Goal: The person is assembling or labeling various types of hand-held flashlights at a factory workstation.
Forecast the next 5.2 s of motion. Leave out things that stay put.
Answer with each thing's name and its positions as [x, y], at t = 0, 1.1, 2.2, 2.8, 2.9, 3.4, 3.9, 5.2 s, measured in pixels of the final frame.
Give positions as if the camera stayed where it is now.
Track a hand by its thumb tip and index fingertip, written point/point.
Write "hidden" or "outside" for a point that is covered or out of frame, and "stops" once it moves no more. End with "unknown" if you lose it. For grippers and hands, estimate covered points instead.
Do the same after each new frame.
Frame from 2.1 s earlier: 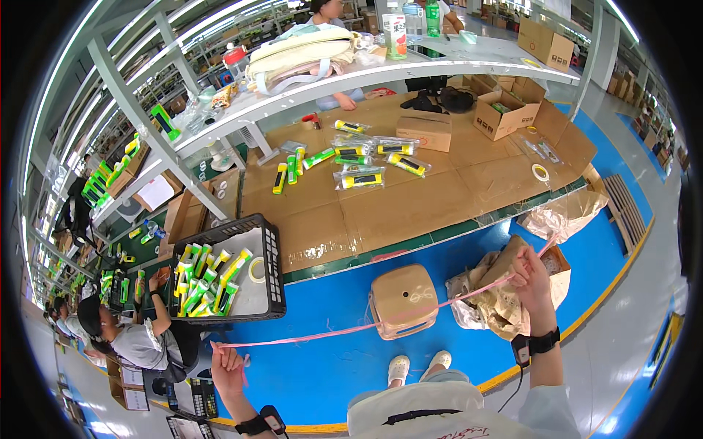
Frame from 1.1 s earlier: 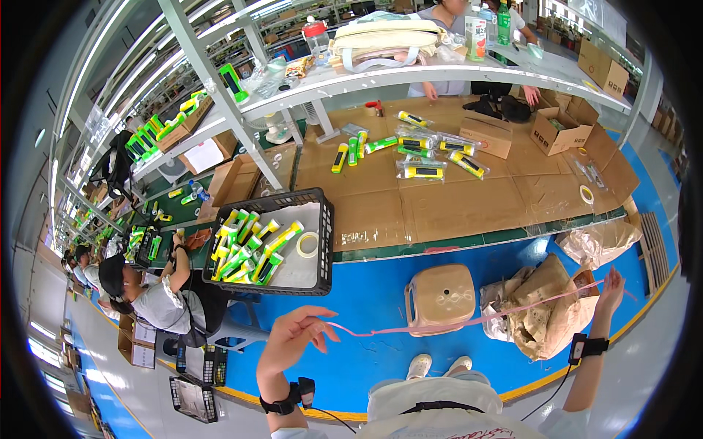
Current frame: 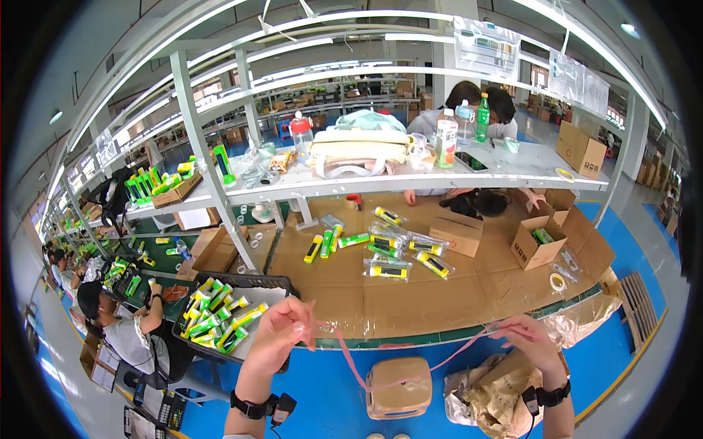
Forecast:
pink plastic string: [395, 383] [276, 169] [183, 65] [231, 95] [220, 102] [210, 157] [175, 172] [218, 127]
white tape roll with yellow core: [273, 325] [273, 325] [273, 325] [273, 325] [273, 325] [273, 325] [284, 333] [219, 222]
left hand: [303, 328]/[302, 324] [230, 33]/[238, 46] [182, 110]/[191, 104] [217, 231]/[237, 227] [212, 233]/[218, 231] [186, 202]/[197, 206] [167, 191]/[174, 193] [200, 197]/[204, 191]
right hand: [513, 323]/[503, 329] [229, 33]/[231, 23] [184, 3]/[183, 28] [245, 217]/[240, 231] [235, 231]/[230, 245] [228, 242]/[219, 249] [279, 350]/[282, 343] [224, 230]/[222, 213]

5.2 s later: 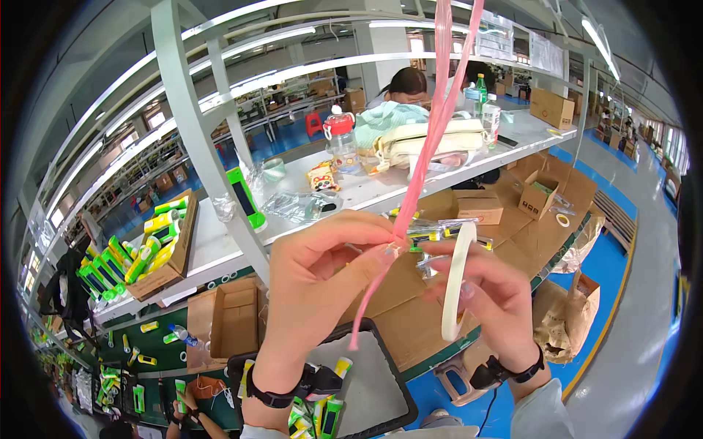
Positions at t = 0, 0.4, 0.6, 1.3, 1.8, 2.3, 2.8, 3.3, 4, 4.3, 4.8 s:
pink plastic string: [442, 99] [475, 70] [458, 58] [525, 53] [502, 34] [508, 34] [493, 22] [486, 15] [489, 33] stops
white tape roll with yellow core: [457, 282] [517, 233] [532, 247] [599, 267] [569, 278] [568, 256] [566, 230] [557, 245] [546, 211] [549, 208] [550, 238]
left hand: [389, 255]/[397, 239] [473, 245]/[475, 235] [490, 230]/[492, 225] [566, 241]/[568, 219] [543, 243]/[540, 218] [512, 222]/[506, 220] [496, 172]/[500, 162] [479, 185]/[491, 163] [419, 198]/[425, 200] [481, 206]/[506, 198] [486, 218]/[523, 173]
right hand: [457, 291]/[437, 266] [498, 239]/[496, 218] [538, 244]/[540, 237] [587, 208]/[567, 148] [565, 218]/[545, 188] [548, 189]/[556, 172] [516, 129]/[542, 152] [518, 114]/[530, 147] [552, 132]/[553, 136] [553, 190]/[542, 171] [548, 232]/[552, 204]

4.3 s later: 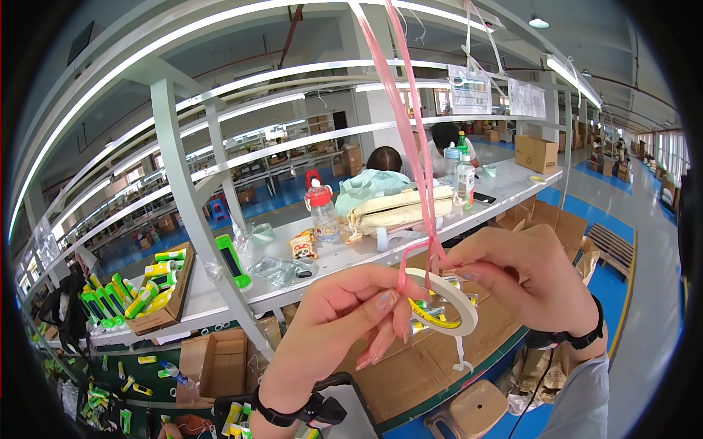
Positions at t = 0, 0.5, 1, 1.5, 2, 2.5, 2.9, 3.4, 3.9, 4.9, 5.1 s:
pink plastic string: [411, 132] [402, 132] [391, 120] [396, 115] [399, 117] [390, 110] [390, 118] [380, 120] [384, 125] [364, 133] [364, 133]
white tape roll with yellow core: [435, 303] [423, 331] [402, 340] [420, 332] [403, 338] [391, 337] [417, 344] [401, 321] [416, 313] [387, 338] [388, 348]
left hand: [390, 296]/[418, 286] [395, 305]/[427, 267] [372, 277]/[382, 269] [375, 270]/[382, 268] [373, 267]/[387, 277] [363, 251]/[384, 273] [381, 260]/[380, 249] [387, 258]/[387, 248] [370, 265]/[379, 242] [342, 277]/[347, 278] [351, 269]/[355, 271]
right hand: [471, 274]/[459, 258] [454, 317]/[443, 298] [404, 257]/[395, 242] [405, 266]/[409, 248] [412, 275]/[420, 252] [420, 274]/[410, 256] [414, 261]/[413, 245] [420, 270]/[414, 245] [412, 261]/[410, 250] [387, 241]/[391, 236] [391, 242]/[392, 231]

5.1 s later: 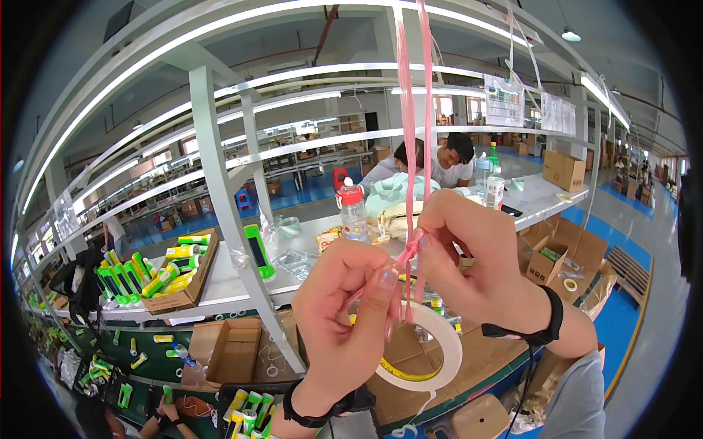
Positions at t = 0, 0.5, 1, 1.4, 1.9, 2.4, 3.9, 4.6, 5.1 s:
pink plastic string: [411, 137] [416, 138] [419, 137] [431, 131] [435, 127] [432, 131] [421, 129] [418, 136] [416, 139]
white tape roll with yellow core: [415, 347] [421, 335] [413, 308] [473, 318] [435, 295] [458, 288] [433, 277] [426, 287] [431, 286]
left hand: [389, 267]/[391, 270] [407, 267]/[408, 274] [403, 272]/[405, 284] [393, 289]/[392, 305] [419, 286]/[417, 276] [420, 267]/[427, 249] [405, 255]/[407, 253] [393, 266]/[404, 238] [386, 265]/[406, 239]
right hand: [427, 244]/[429, 234] [435, 234]/[434, 227] [450, 212]/[440, 213] [472, 178]/[450, 189] [472, 190]/[452, 200] [465, 201]/[447, 208] [439, 236]/[444, 229] [430, 237]/[438, 229] [433, 236]/[439, 230]

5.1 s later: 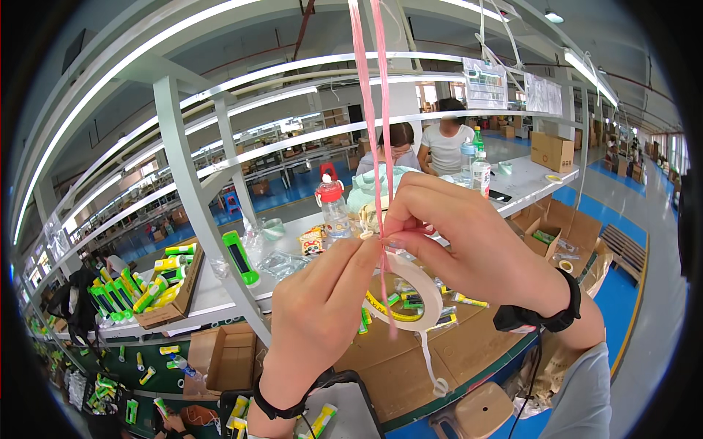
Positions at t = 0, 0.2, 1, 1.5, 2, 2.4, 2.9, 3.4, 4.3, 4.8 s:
pink plastic string: [377, 132] [377, 131] [377, 132] [375, 131] [371, 132] [376, 134] [384, 137] [389, 134] [348, 135] [387, 57]
white tape roll with yellow core: [403, 292] [407, 289] [407, 294] [415, 297] [405, 282] [397, 293] [404, 304] [405, 303] [335, 320] [330, 226]
left hand: [355, 271]/[373, 243] [359, 274]/[373, 241] [357, 267]/[375, 247] [373, 269]/[376, 253] [372, 291]/[369, 282] [373, 307]/[364, 287] [393, 303]/[398, 302] [404, 321]/[402, 324] [282, 243]/[294, 253] [228, 31]/[255, 41]
right hand: [403, 238]/[408, 231] [403, 237]/[413, 230] [407, 237]/[412, 230] [402, 240]/[415, 230] [394, 237]/[409, 229] [385, 242]/[398, 236] [395, 225]/[406, 238] [402, 214]/[419, 230] [347, 94]/[341, 133] [407, 202]/[388, 221]

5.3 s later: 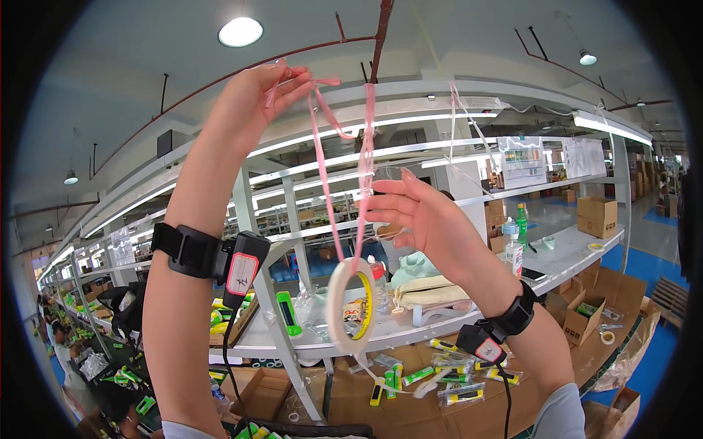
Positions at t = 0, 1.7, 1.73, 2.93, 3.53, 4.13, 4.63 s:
pink plastic string: [366, 148] [382, 179] [383, 179] [422, 218] stops
white tape roll with yellow core: [353, 305] [405, 345] [401, 344] [424, 348] [449, 353] [481, 307] [388, 320]
left hand: [283, 61]/[293, 67] [366, 240]/[385, 238] [371, 255]/[390, 254] [395, 410]/[396, 394] outside outside outside
right hand: [412, 171]/[379, 185] [384, 306]/[382, 317] [384, 305]/[382, 318] [408, 409]/[403, 408] [420, 428]/outside outside outside

